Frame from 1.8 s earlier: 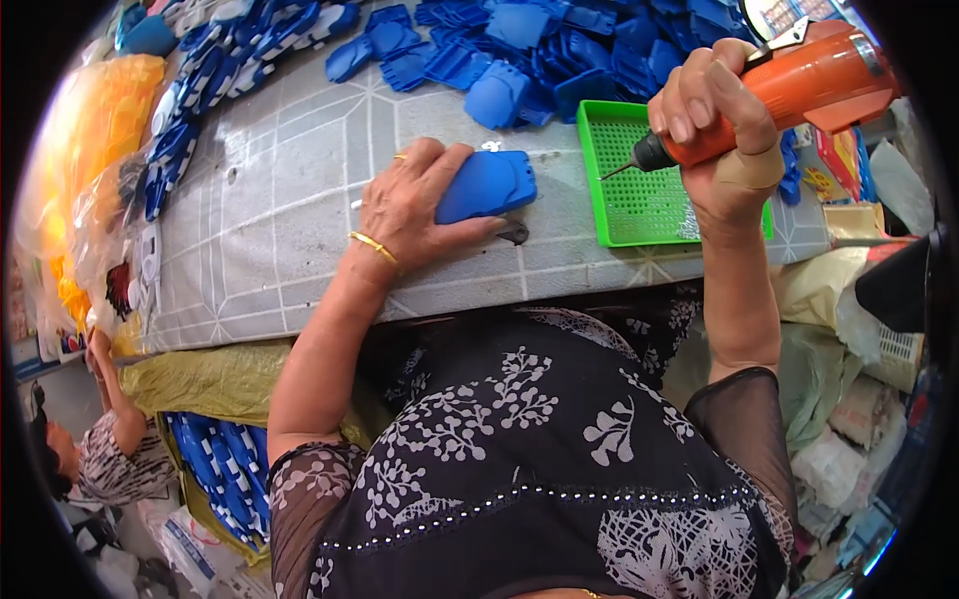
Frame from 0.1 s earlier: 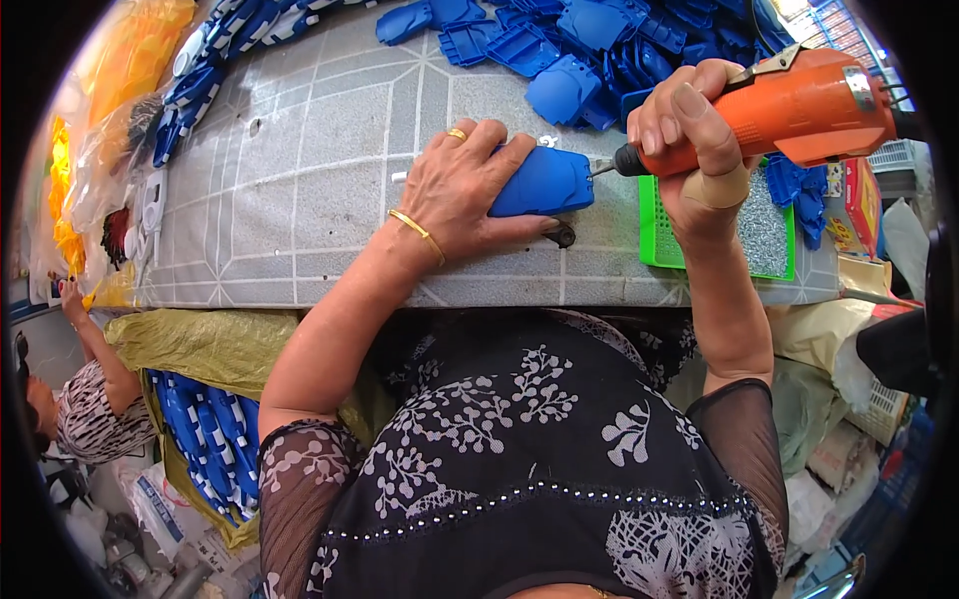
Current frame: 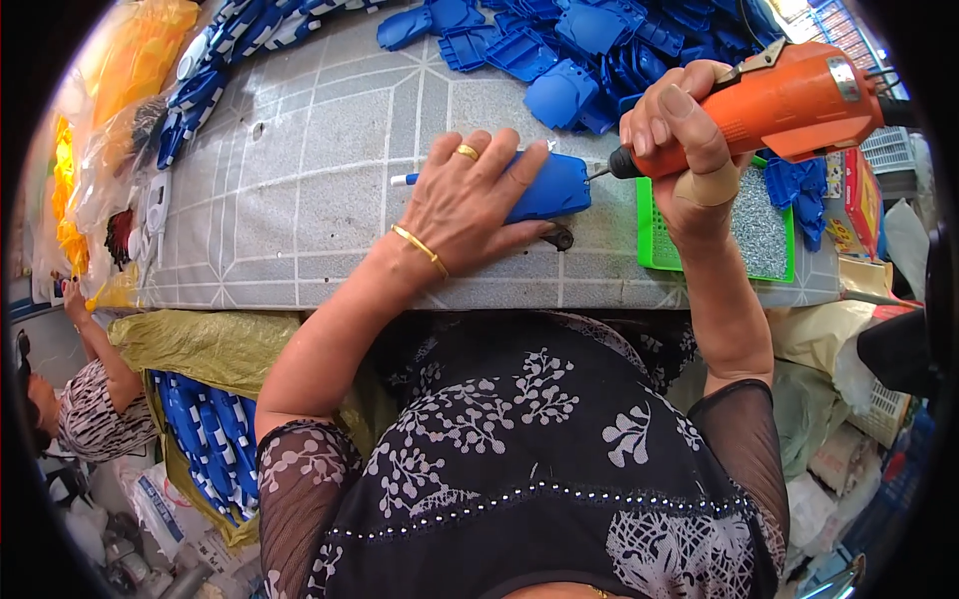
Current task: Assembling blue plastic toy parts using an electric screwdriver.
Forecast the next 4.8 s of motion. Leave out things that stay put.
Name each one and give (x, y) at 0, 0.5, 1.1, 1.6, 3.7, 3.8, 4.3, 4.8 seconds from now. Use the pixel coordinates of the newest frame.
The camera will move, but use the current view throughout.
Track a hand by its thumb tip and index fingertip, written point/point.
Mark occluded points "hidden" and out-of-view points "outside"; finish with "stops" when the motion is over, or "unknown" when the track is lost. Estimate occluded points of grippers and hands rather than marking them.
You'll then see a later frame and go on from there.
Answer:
orange electric screwdriver: (757, 108) (778, 112) (780, 122) (769, 110) hidden hidden hidden hidden
blue toy part with white round cap: hidden hidden hidden hidden (153, 85) (153, 85) (153, 85) (173, 63)
left hand: (536, 230)/(543, 155) (540, 216)/(577, 186) (545, 217)/(573, 182) (551, 221)/(558, 151) (163, 325)/(141, 328) (157, 294)/(137, 294) (228, 81)/(205, 84) (200, 49)/(177, 57)
right hand: (667, 91)/(681, 101) (668, 92)/(675, 108) (684, 103)/(704, 118) (667, 94)/(690, 117) (783, 120)/(833, 113) (770, 124)/(819, 106) (671, 147)/(672, 108) (666, 146)/(657, 118)

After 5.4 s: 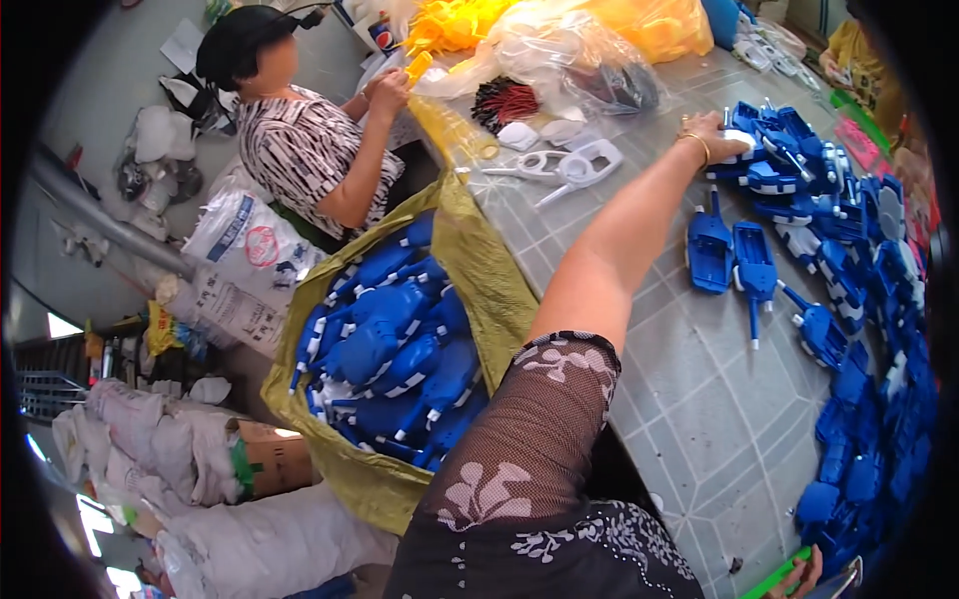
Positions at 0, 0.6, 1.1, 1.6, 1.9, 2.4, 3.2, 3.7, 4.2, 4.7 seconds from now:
blue toy part with white round cap: (737, 145) (746, 176) (756, 191) stops
left hand: (744, 150)/(716, 129) (758, 189)/(723, 160) (771, 212)/(738, 177) (775, 217)/(742, 180) (775, 219)/(743, 182) (774, 217)/(740, 181) (774, 219)/(739, 181) (774, 216)/(737, 178) (773, 216)/(734, 173) (764, 215)/(727, 173)
right hand: (797, 560)/(796, 557) (805, 559)/(815, 548) (805, 558)/(813, 546) (804, 559)/(812, 548) (804, 557)/(811, 546) (806, 557)/(813, 546) (802, 550)/(807, 542) (797, 551)/(802, 545) (799, 557)/(807, 543) (802, 535)/(798, 529)

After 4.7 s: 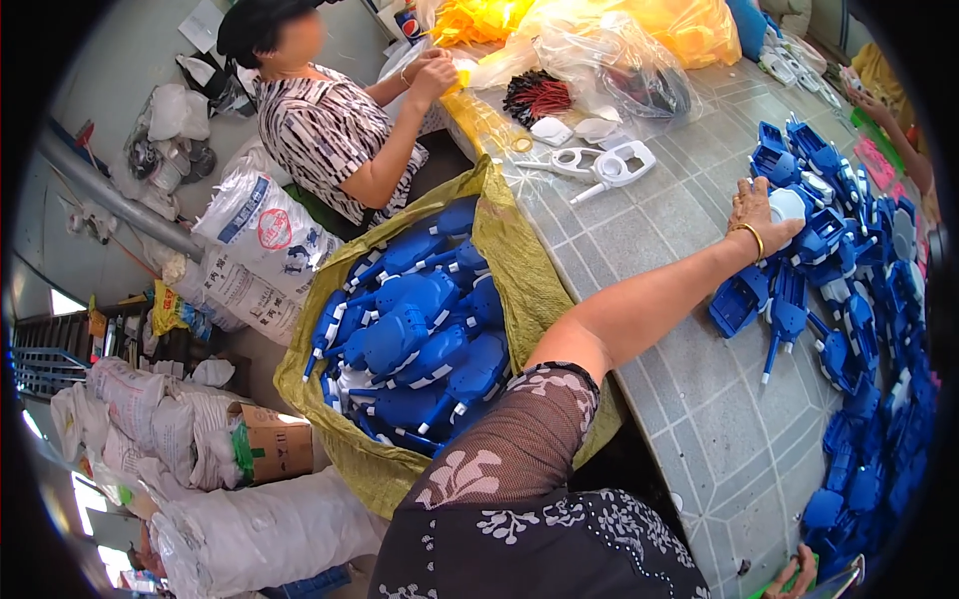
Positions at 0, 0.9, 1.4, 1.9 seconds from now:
right hand: (802, 549)/(798, 543) (781, 566)/(799, 547) stops

